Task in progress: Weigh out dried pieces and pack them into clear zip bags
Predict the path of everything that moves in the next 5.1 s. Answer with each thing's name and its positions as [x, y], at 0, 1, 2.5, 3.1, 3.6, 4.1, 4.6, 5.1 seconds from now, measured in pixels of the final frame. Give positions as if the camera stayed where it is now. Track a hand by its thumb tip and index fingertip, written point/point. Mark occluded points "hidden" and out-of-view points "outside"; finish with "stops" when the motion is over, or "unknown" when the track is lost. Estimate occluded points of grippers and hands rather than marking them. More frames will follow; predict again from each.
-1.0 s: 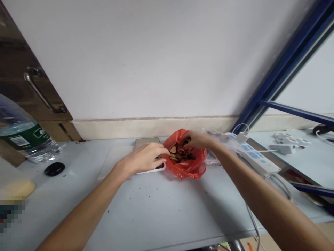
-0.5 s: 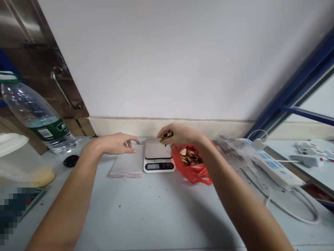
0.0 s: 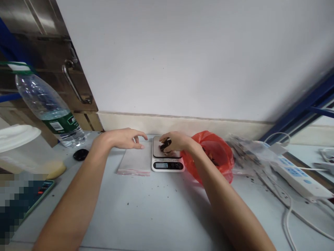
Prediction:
clear zip bag: [136, 160] [136, 155] [146, 143] [153, 145] [154, 143] [142, 139] [142, 143] [145, 148]
left hand: [145, 146]/[146, 140] [136, 149]/[139, 148] [146, 154]/[152, 136] [156, 160]/[161, 141] [162, 156]/[163, 137] [152, 142]/[151, 124] [150, 151]/[151, 135] [155, 156]/[156, 143]
right hand: [167, 152]/[158, 143] [181, 133]/[175, 131] [173, 153]/[164, 142] [172, 144]/[166, 137] [161, 145]/[161, 131] [160, 133]/[163, 130] [165, 149]/[162, 147] [165, 139]/[163, 138]

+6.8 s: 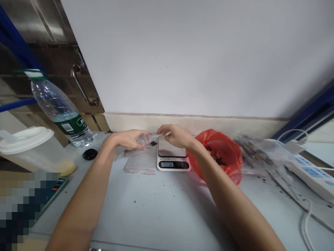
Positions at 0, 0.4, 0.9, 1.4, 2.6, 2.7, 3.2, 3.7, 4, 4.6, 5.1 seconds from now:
handful of dried brown pieces: [152, 144] [160, 154] [168, 148] [174, 149] [219, 117] [264, 102] hidden hidden hidden hidden hidden
clear zip bag: [144, 142] [159, 141] [170, 137] [179, 141] [240, 114] [280, 105] [283, 148] [283, 148] [283, 148] [283, 148] hidden
handful of dried brown pieces: hidden hidden hidden hidden hidden hidden hidden hidden hidden [208, 144] [220, 137]
left hand: [147, 150]/[152, 135] [153, 128]/[158, 115] [161, 121]/[159, 124] [171, 124]/[171, 129] [227, 116]/[225, 110] [217, 128]/[219, 126] [207, 149]/[207, 154] [195, 148]/[199, 154] [195, 148]/[199, 156] [194, 149]/[194, 155] [178, 151]/[181, 146]
right hand: [165, 139]/[154, 137] [163, 123]/[167, 125] [172, 121]/[182, 120] [171, 124]/[173, 130] [246, 121]/[228, 118] [283, 121]/[265, 101] [246, 136]/[237, 132] [199, 156]/[200, 155] [196, 155]/[196, 156] [207, 149]/[200, 150] [226, 144]/[215, 144]

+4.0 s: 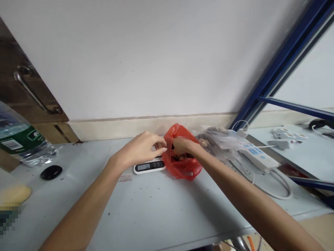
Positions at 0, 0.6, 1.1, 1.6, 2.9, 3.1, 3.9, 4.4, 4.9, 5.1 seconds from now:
handful of dried brown pieces: hidden [179, 142] [184, 135] [145, 146] stops
clear zip bag: hidden hidden [116, 171] [116, 171] [115, 172] [115, 171] [109, 163] [110, 161] [119, 150] [119, 147]
left hand: [165, 149]/[169, 155] [164, 149]/[166, 155] [151, 153]/[155, 148] [125, 152]/[126, 146] [122, 177]/[124, 170] [118, 170]/[122, 170] [109, 162]/[119, 161] [104, 161]/[120, 159] [121, 144]/[128, 140] [123, 142]/[126, 138]
right hand: [171, 154]/[171, 155] [180, 147]/[175, 148] [192, 140]/[184, 142] [153, 147]/[145, 149] [171, 135]/[168, 138] [180, 139]/[180, 141] [146, 139]/[144, 136] [153, 134]/[148, 134] [170, 137]/[164, 136] [181, 138]/[176, 136]

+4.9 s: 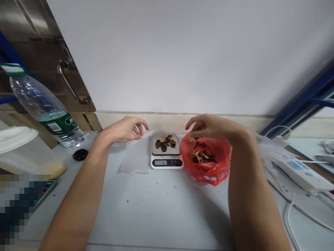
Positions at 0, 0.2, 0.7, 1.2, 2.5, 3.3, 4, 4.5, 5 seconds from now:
handful of dried brown pieces: [165, 143] [165, 143] [165, 143] [165, 143] [166, 145] [163, 143] [161, 136] [162, 139] [163, 142]
clear zip bag: [141, 142] [142, 138] [148, 136] [154, 127] [153, 139] [142, 140] [148, 140] [148, 135] [141, 144]
left hand: [141, 136]/[147, 133] [144, 135]/[147, 130] [153, 129]/[146, 120] [166, 145]/[163, 108] [160, 154]/[160, 136] [151, 149]/[149, 130] [160, 149]/[157, 132] [158, 143]/[156, 126] [143, 155]/[149, 138]
right hand: [192, 135]/[184, 133] [203, 138]/[197, 135] [156, 133]/[160, 142] [152, 124]/[161, 124] [157, 136]/[156, 127] [162, 147]/[157, 142] [163, 135]/[156, 132] [156, 122]/[155, 122] [165, 147]/[158, 147]

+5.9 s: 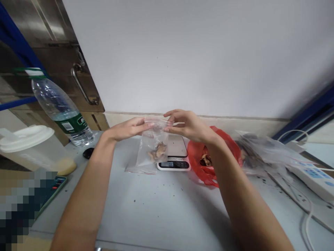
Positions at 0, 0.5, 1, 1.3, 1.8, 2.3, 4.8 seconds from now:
handful of dried brown pieces: [158, 152] [169, 148] [170, 149] [168, 144] [177, 147] [249, 153] hidden
clear zip bag: [154, 144] [168, 140] [171, 140] [171, 136] [187, 137] [279, 147] [279, 147]
left hand: [158, 127]/[163, 124] [164, 125]/[163, 130] [165, 124]/[164, 131] [158, 121]/[158, 129] [187, 115]/[185, 121] [218, 134]/[220, 131] [198, 166]/[203, 172]
right hand: [161, 129]/[169, 131] [171, 128]/[175, 126] [175, 125]/[177, 131] [185, 126]/[188, 130] [191, 141]/[184, 137] [270, 142]/[253, 128] [217, 154]/[206, 156]

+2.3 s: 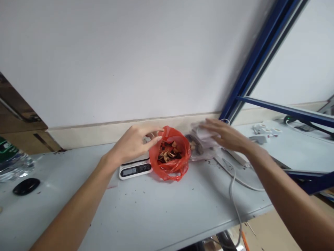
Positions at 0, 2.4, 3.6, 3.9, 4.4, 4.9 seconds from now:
handful of dried brown pieces: hidden [168, 148] [130, 153] [121, 155] stops
clear zip bag: hidden hidden [92, 180] [96, 159] [100, 154] [112, 142]
left hand: [161, 137]/[165, 133] [153, 168]/[159, 172] [98, 184]/[102, 185] [99, 160]/[101, 160] [105, 147]/[96, 138] [123, 160]/[121, 120]
right hand: [205, 134]/[195, 125] [173, 152]/[166, 156] [132, 154]/[128, 146] [129, 137]/[126, 138] [106, 143]/[109, 145] [114, 140]/[118, 139]

